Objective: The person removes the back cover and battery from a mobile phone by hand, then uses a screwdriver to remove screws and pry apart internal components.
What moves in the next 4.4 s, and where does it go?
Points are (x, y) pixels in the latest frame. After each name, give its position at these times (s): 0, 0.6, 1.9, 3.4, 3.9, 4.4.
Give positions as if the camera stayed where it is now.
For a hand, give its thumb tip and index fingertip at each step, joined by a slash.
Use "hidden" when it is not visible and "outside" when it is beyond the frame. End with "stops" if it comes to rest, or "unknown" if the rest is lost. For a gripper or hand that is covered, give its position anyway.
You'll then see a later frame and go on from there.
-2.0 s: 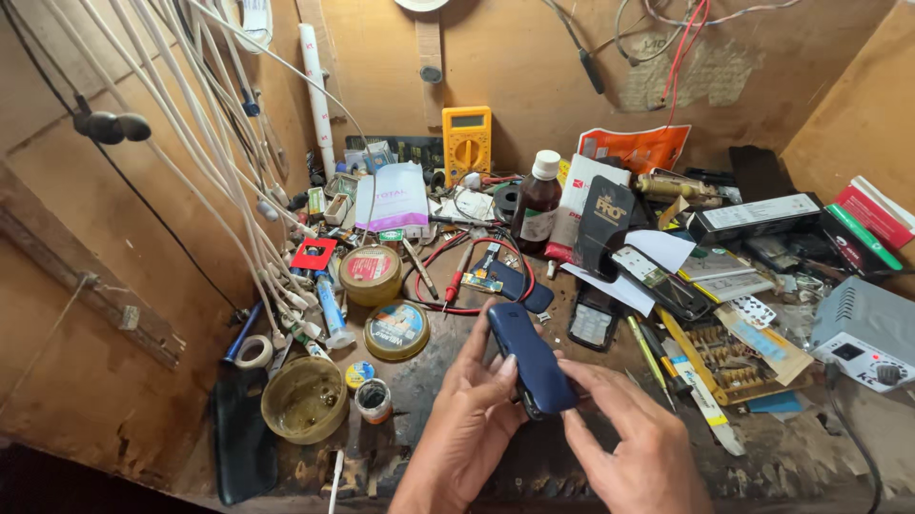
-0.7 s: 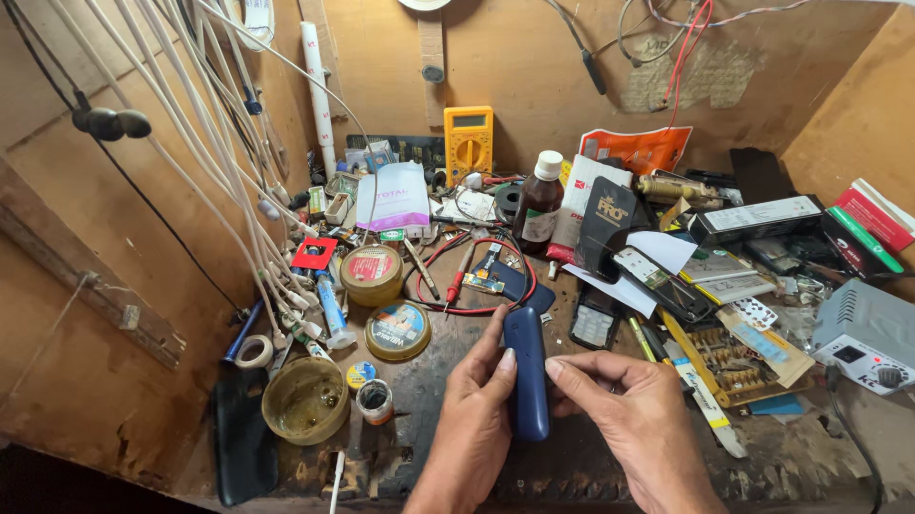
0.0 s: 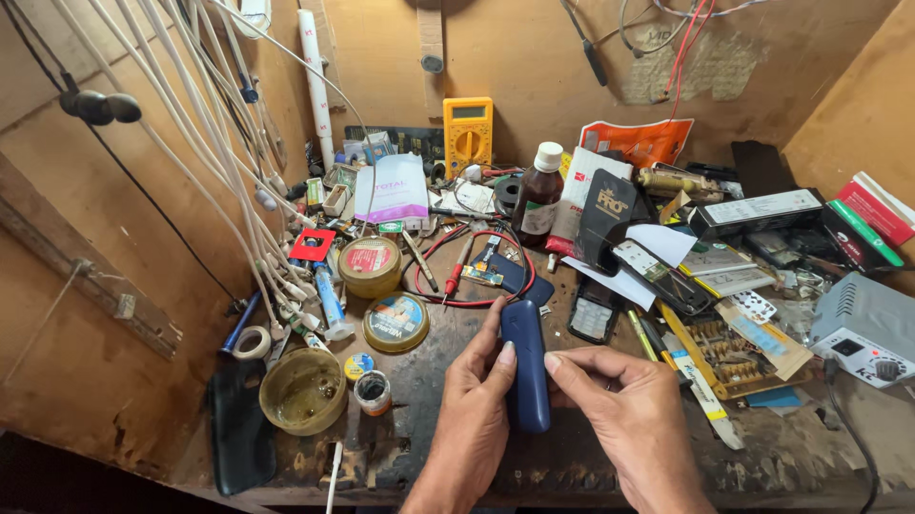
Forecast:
blue phone back cover: (526, 366) (527, 366) (540, 320) (541, 310) (541, 322) (535, 332)
left hand: (514, 347)/(503, 301) (515, 344)/(506, 298) (559, 394)/(556, 360) (529, 376)/(531, 359) (458, 316)/(478, 301) (491, 322)/(519, 298)
right hand: (554, 365)/(547, 358) (547, 350)/(545, 306) (542, 362)/(533, 337) (522, 338)/(558, 298) (520, 352)/(557, 312) (511, 361)/(545, 317)

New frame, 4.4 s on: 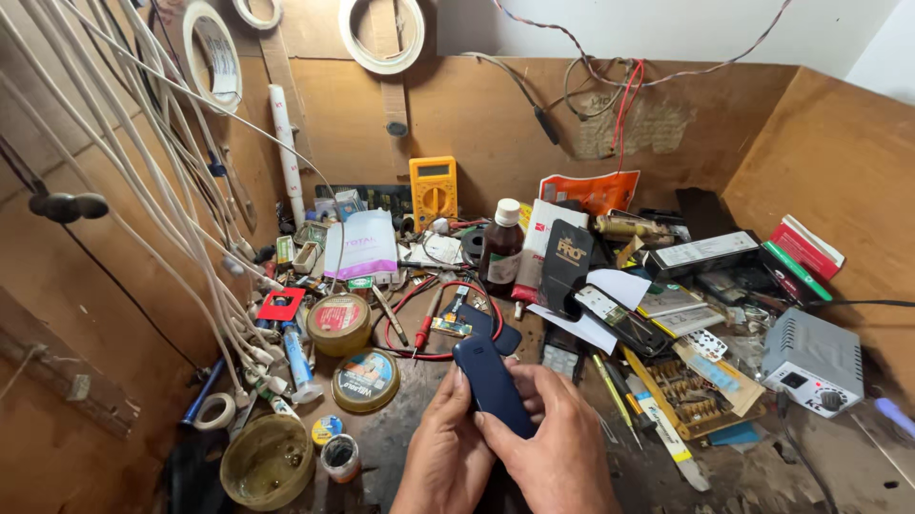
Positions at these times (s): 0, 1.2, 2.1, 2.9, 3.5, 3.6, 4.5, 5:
black mobile phone body: hidden (498, 406) (498, 408) (501, 407) (498, 403) (499, 404) (501, 406) (479, 390)
blue phone back cover: (493, 385) (669, 312) (658, 318) stops
black phone battery: hidden (506, 417) (504, 424) (694, 316) (680, 319) stops
yellow-green screwdriver with black cap: (615, 395) (615, 395) (615, 395) (615, 395) (615, 395) (615, 395) (604, 363) (523, 355)
left hand: (457, 374)/(484, 348) (471, 375)/(491, 357) (463, 377)/(484, 351) (465, 374)/(495, 355) (456, 375)/(488, 353) (458, 373)/(491, 351) (481, 373)/(499, 354) (443, 366)/(470, 350)
right hand: (477, 413)/(509, 366) (694, 315)/(725, 296) (508, 384)/(509, 378) (695, 298)/(690, 289) (673, 326)/(670, 312) (652, 347)/(652, 336) (622, 367)/(634, 367) (567, 354)/(583, 323)

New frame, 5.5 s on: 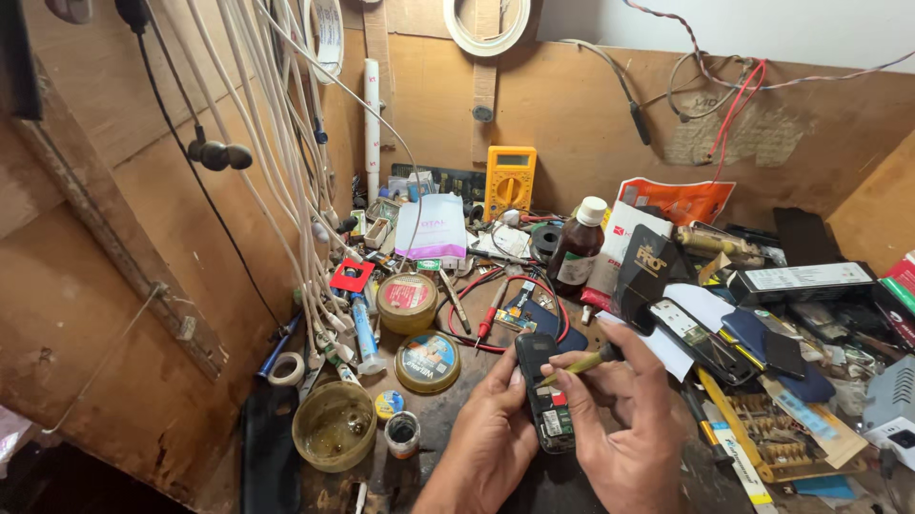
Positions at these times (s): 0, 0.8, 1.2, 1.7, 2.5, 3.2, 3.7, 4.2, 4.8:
yellow-green screwdriver with black cap: (579, 366) (546, 373) (547, 383) (542, 384) (536, 381) (552, 379) (542, 369) (554, 377) (639, 377)
left hand: (521, 371)/(538, 334) (521, 375)/(527, 330) (526, 376)/(530, 327) (518, 372)/(528, 326) (515, 372)/(532, 336) (543, 426)/(547, 349) (546, 422)/(546, 352) (548, 422)/(548, 353) (551, 421)/(550, 360)
right hand: (566, 377)/(608, 321) (545, 385)/(580, 322) (546, 383)/(581, 327) (552, 388)/(585, 325) (540, 381)/(564, 322) (567, 362)/(579, 320) (559, 367)/(572, 311) (563, 366)/(594, 305) (633, 366)/(682, 314)

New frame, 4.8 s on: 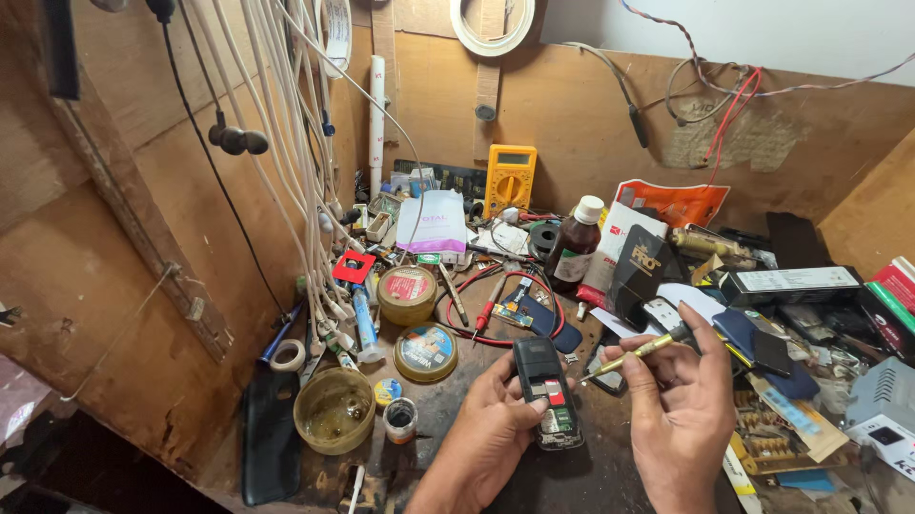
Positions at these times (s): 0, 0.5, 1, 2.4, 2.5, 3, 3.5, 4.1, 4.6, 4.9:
yellow-green screwdriver with black cap: (639, 353) (629, 359) (606, 359) (606, 355) (608, 353) (609, 358) (607, 353) (606, 345) (649, 360) (642, 375)
left hand: (548, 409)/(549, 350) (548, 410)/(548, 354) (548, 409)/(546, 353) (552, 406)/(549, 352) (551, 405)/(549, 354) (549, 410)/(552, 354) (551, 406)/(553, 354) (550, 406)/(548, 350) (547, 402)/(545, 348) (533, 368)/(547, 351)
right hand: (630, 357)/(679, 307) (614, 365)/(664, 317) (584, 372)/(625, 321) (599, 359)/(623, 314) (598, 364)/(625, 313) (603, 358)/(629, 311) (595, 365)/(620, 316) (585, 365)/(631, 301) (634, 363)/(685, 314) (624, 372)/(680, 324)

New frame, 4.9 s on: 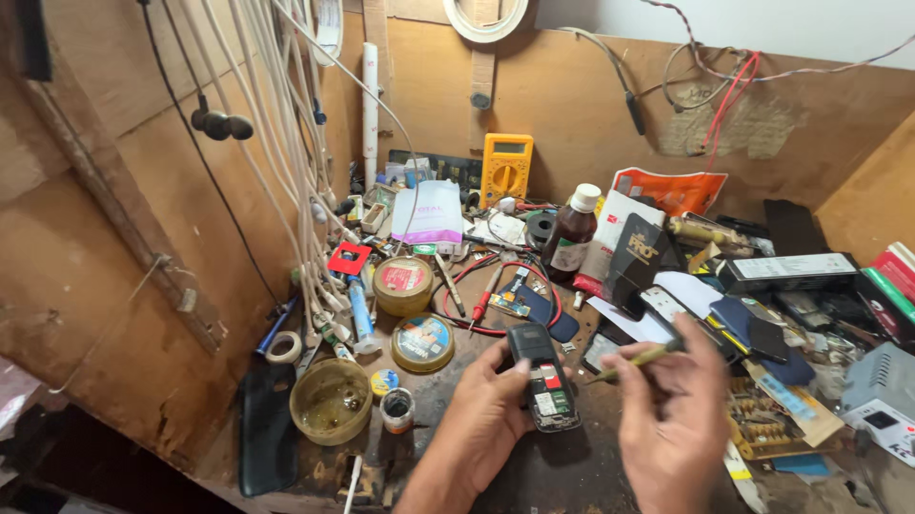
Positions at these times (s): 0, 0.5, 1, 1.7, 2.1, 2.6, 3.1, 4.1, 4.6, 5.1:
black mobile phone body: (542, 377) (540, 376) (539, 371) (539, 351) (540, 349) (542, 351) (540, 339) (541, 355) stops
yellow-green screwdriver with black cap: (638, 361) (596, 386) (588, 384) (565, 372) (560, 361) (563, 350) (554, 344) (550, 359) stops
left hand: (528, 357)/(542, 340) (536, 370)/(534, 337) (534, 366)/(535, 334) (534, 346)/(531, 318) (532, 347)/(532, 317) (537, 348)/(539, 317) (541, 343)/(546, 322) (535, 353)/(543, 323) stops
right hand: (620, 359)/(675, 310) (578, 398)/(625, 344) (571, 397)/(614, 350) (551, 387)/(582, 328) (550, 385)/(579, 322) (555, 362)/(570, 316) (541, 369)/(556, 315) (543, 362)/(551, 319) (536, 372)/(549, 329) (543, 358)/(553, 309)

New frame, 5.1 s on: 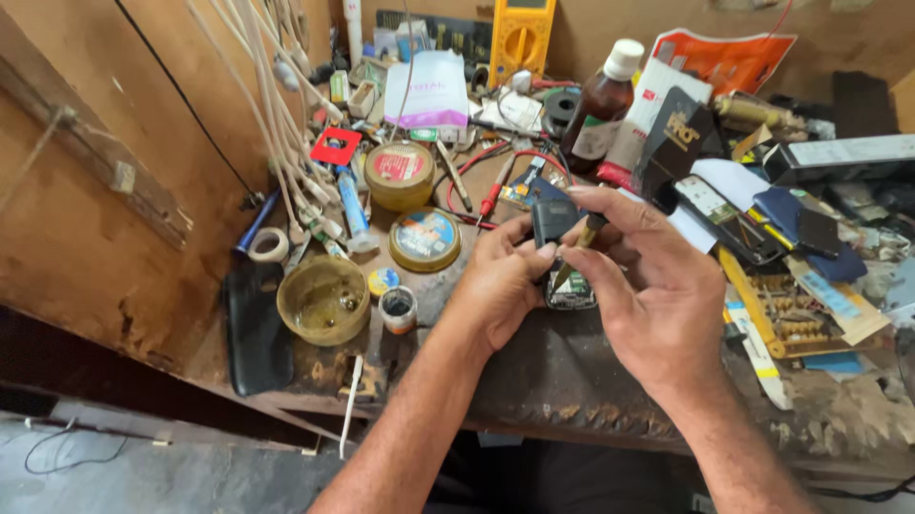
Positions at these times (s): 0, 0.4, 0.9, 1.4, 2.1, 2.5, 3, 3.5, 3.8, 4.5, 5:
yellow-green screwdriver with black cap: (578, 248) (581, 243) (652, 233) (668, 261) (636, 273) (644, 273) (649, 266) (645, 257) (656, 248) (652, 253) (641, 262)
right hand: (569, 249)/(585, 189) (576, 251)/(595, 177) (646, 241)/(697, 167) (655, 268)/(719, 208) (628, 278)/(670, 225) (633, 285)/(685, 231) (628, 276)/(683, 213) (628, 265)/(678, 207) (625, 269)/(681, 205) (633, 260)/(674, 204) (641, 261)/(671, 201)

